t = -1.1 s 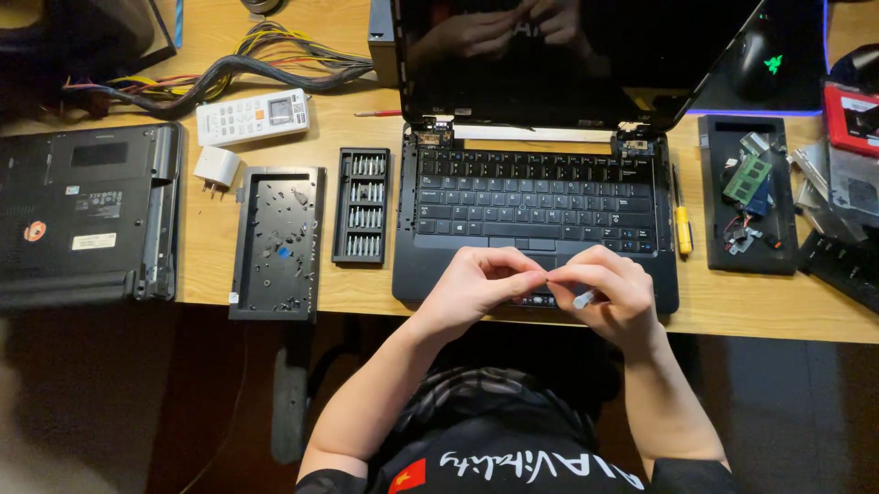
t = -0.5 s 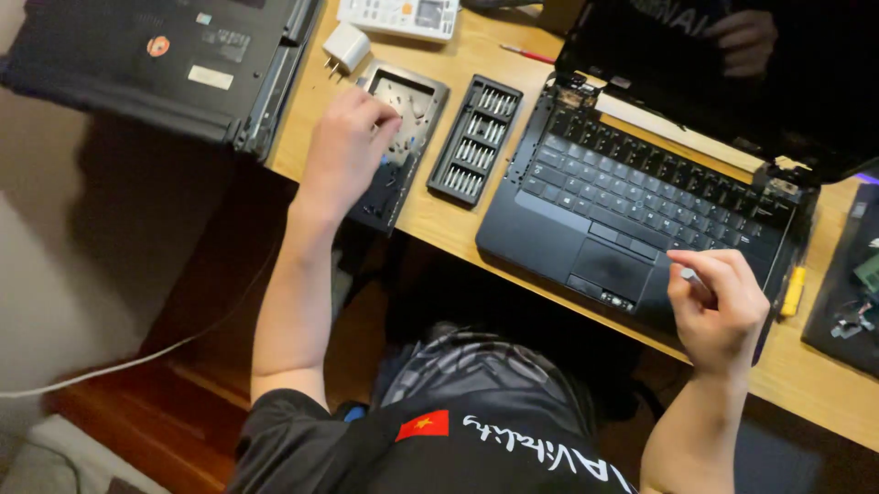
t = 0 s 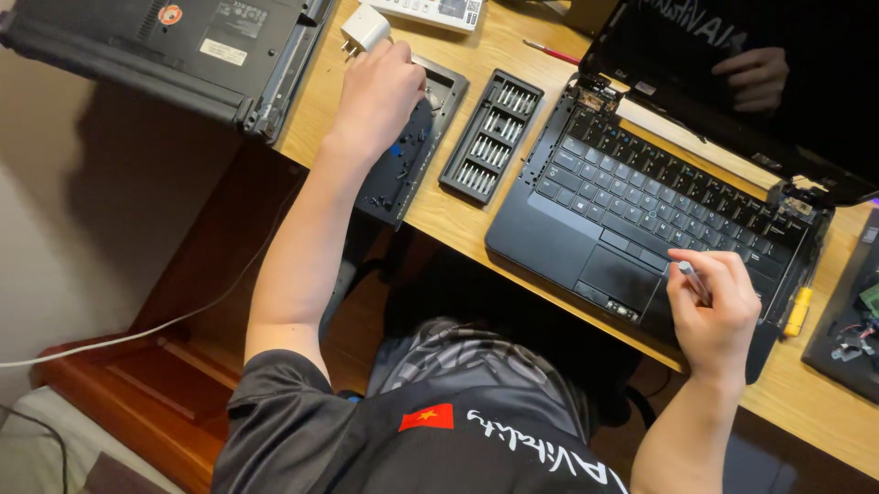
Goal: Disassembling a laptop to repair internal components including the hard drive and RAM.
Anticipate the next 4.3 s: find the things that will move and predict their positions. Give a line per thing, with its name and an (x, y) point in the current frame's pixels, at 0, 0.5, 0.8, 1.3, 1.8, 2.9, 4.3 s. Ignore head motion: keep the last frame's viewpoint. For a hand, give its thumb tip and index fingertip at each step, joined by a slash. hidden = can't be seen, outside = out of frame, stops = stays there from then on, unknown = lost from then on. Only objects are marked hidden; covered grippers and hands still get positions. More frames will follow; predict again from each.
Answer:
slim gray precision screwdriver: (696, 283) (694, 282) (693, 282) (693, 284) (696, 285) (711, 219) (738, 190)
left hand: (418, 93)/(410, 91) (417, 96)/(411, 92) (419, 110)/(410, 108) (414, 112)/(405, 110) (419, 89)/(408, 92) (591, 207)/(596, 165) (591, 218)/(589, 153)
right hand: (675, 265)/(678, 257) (673, 264)/(678, 254) (671, 265)/(676, 255) (669, 268)/(675, 257) (677, 267)/(682, 258) (718, 229)/(729, 198) (714, 191)/(729, 186)

